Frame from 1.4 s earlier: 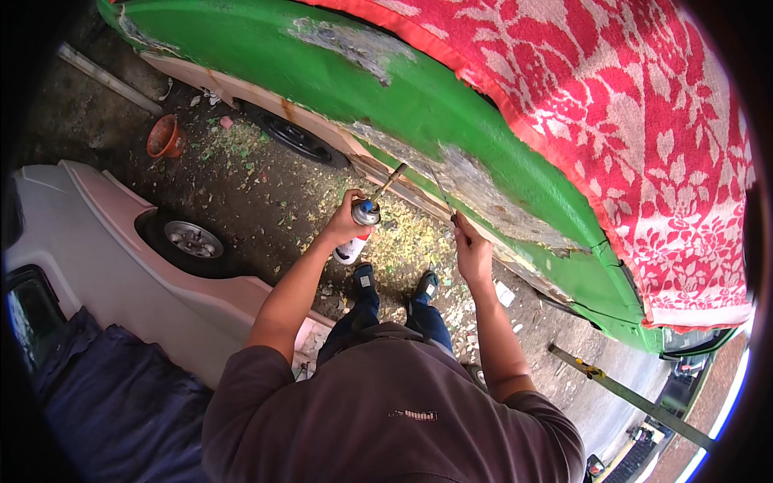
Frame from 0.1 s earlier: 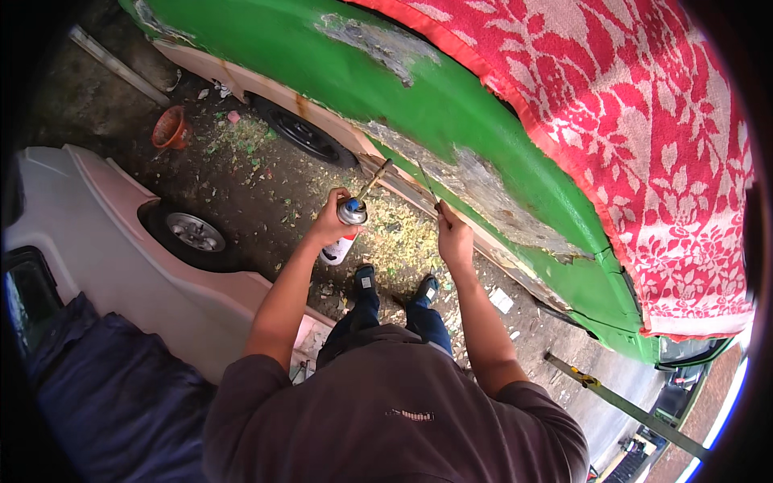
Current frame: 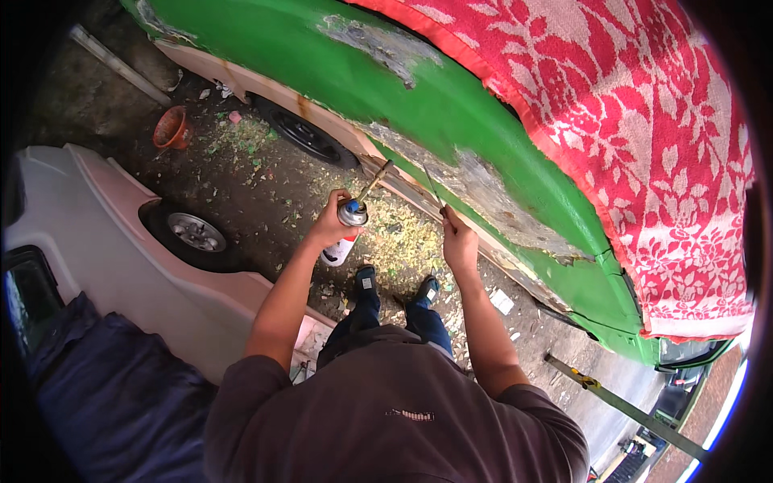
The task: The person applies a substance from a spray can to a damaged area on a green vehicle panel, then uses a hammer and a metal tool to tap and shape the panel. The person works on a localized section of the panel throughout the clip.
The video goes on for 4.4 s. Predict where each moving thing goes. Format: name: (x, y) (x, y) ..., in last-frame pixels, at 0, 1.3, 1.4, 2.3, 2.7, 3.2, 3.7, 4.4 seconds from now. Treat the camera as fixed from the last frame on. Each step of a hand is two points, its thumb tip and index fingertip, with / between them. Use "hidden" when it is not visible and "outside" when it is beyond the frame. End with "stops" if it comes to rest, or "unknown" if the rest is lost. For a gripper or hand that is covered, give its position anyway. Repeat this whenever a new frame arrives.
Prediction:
gas canister with torch nozzle: (349, 222) (365, 215) (364, 216) (366, 213) (366, 215) (347, 219) stops
left hand: (359, 230)/(349, 194) (376, 223)/(367, 193) (376, 224)/(367, 193) (377, 220)/(367, 190) (378, 221)/(366, 193) (359, 225)/(344, 193) stops
right hand: (447, 221)/(447, 206) (451, 217)/(451, 203) (447, 215)/(448, 200) (448, 213)/(448, 200) (447, 211)/(445, 199) (446, 209)/(443, 196) (440, 210)/(438, 197) (436, 209)/(435, 195)

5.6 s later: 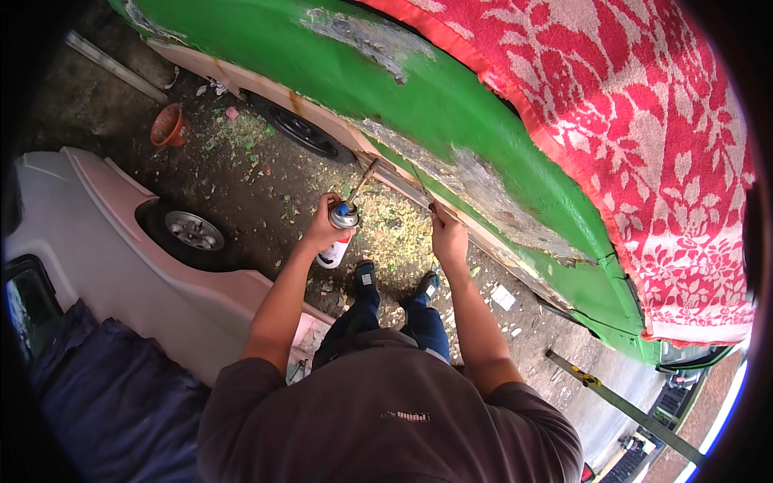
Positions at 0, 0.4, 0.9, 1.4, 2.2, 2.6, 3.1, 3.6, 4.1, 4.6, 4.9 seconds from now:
gas canister with torch nozzle: (341, 226) (347, 228) (348, 228) (345, 225) (342, 225) (339, 217) (340, 222) (329, 227) (328, 220) (352, 223) (357, 220)
left hand: (353, 232)/(339, 200) (358, 233)/(344, 200) (361, 233)/(347, 200) (357, 230)/(342, 199) (353, 231)/(338, 198) (349, 226)/(336, 194) (350, 233)/(335, 200) (340, 234)/(325, 202) (338, 229)/(322, 198) (361, 228)/(348, 198) (368, 225)/(354, 196)

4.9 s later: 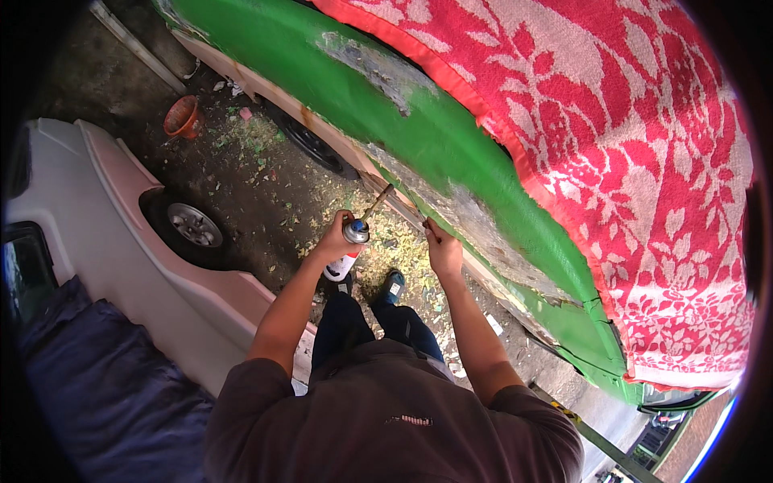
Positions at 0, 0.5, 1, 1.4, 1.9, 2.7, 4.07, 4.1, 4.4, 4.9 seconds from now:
gas canister with torch nozzle: (353, 240) (352, 236) (347, 231) (349, 231) (338, 233) (331, 235) (318, 227) stops
left hand: (362, 247)/(353, 217) (362, 245)/(354, 213) (358, 239)/(351, 210) (358, 239)/(353, 208) (347, 240)/(344, 208) (339, 245)/(334, 213) (327, 236)/(320, 202) (327, 235)/(320, 201) (328, 235)/(321, 201) (328, 229)/(321, 197)

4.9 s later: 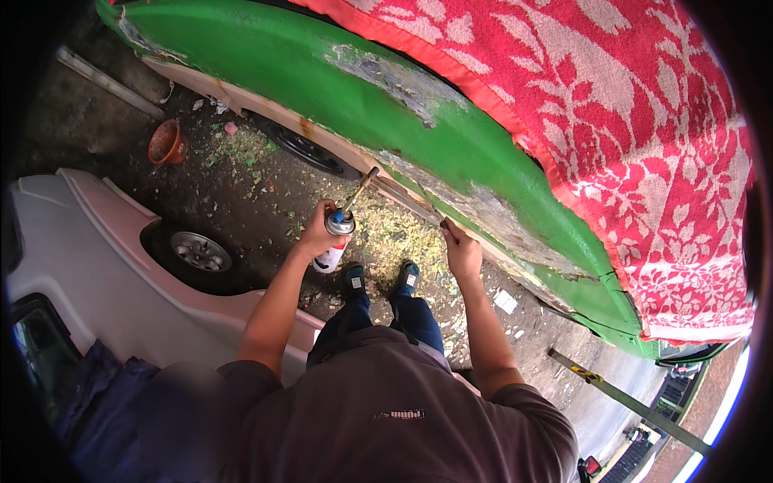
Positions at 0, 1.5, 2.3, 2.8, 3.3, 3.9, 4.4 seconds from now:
thin metal scraper: (436, 214) (428, 210) (424, 204) (425, 207) (420, 205) (417, 203) (407, 195)
right hand: (444, 234)/(445, 221) (441, 228)/(442, 214) (432, 223)/(434, 208) (434, 227)/(436, 214) (431, 223)/(433, 208) (424, 219)/(427, 205) (419, 216)/(420, 204)

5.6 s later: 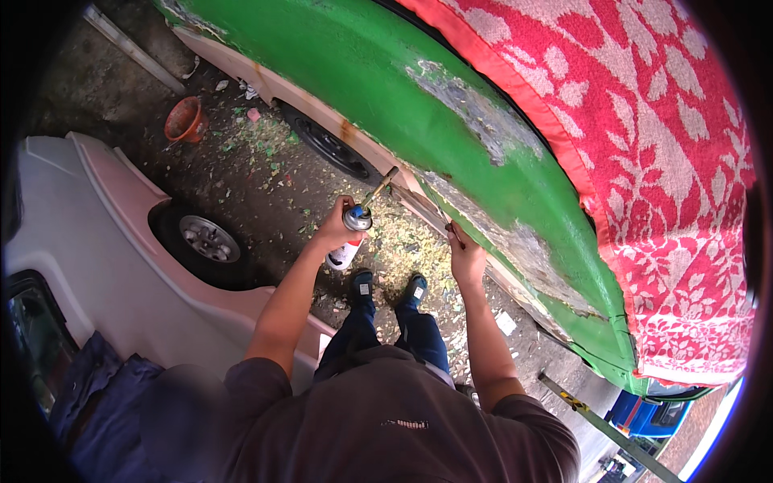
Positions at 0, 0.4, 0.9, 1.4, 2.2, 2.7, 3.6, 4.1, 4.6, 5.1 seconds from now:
gas canister with torch nozzle: (354, 227) (346, 229) (349, 229) (357, 222) (338, 223) (353, 215) (347, 209) (349, 211) (346, 210) (331, 198)
thin metal scraper: (443, 216) (422, 197) (421, 196) (429, 203) (421, 194) (426, 196) (431, 200) (434, 203) (435, 195) (419, 195)
left hand: (366, 235)/(354, 206) (356, 239)/(346, 206) (360, 239)/(347, 206) (368, 230)/(356, 201) (350, 229)/(333, 201) (365, 222)/(350, 196) (360, 214)/(342, 188) (360, 217)/(342, 190) (359, 213)/(338, 188) (343, 205)/(326, 178)
right hand: (451, 232)/(454, 220) (431, 217)/(435, 205) (429, 215)/(433, 205) (438, 223)/(442, 211) (429, 213)/(433, 201) (436, 215)/(441, 201) (441, 220)/(446, 206) (444, 221)/(447, 207) (447, 215)/(449, 199) (428, 218)/(433, 202)

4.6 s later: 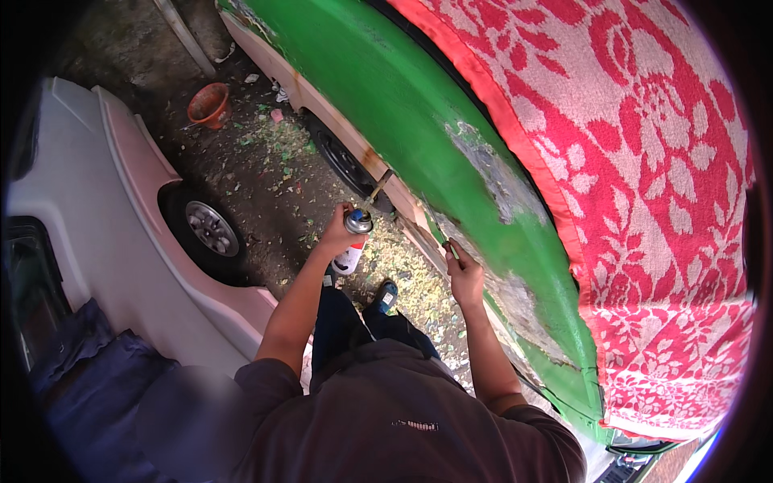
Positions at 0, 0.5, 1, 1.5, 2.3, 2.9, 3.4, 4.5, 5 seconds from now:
gas canister with torch nozzle: (355, 232) (342, 218) (319, 215) (313, 209) (320, 213) (335, 223) (335, 221) (299, 211) (296, 207)
thin metal scraper: (441, 234) (426, 232) (407, 207) (405, 207) (412, 221) (417, 224) (407, 211) (414, 222) (413, 214)
left hand: (367, 237)/(351, 210) (353, 227)/(341, 198) (327, 223)/(320, 193) (322, 216)/(317, 185) (329, 223)/(328, 193) (342, 233)/(341, 202) (343, 234)/(342, 201) (309, 217)/(297, 185) (308, 214)/(293, 184)
right hand: (449, 255)/(453, 240) (431, 254)/(438, 240) (411, 225)/(415, 214) (410, 233)/(415, 222) (416, 246)/(422, 233) (419, 244)/(424, 231) (412, 233)/(417, 221) (417, 241)/(421, 229) (416, 233)/(422, 223)

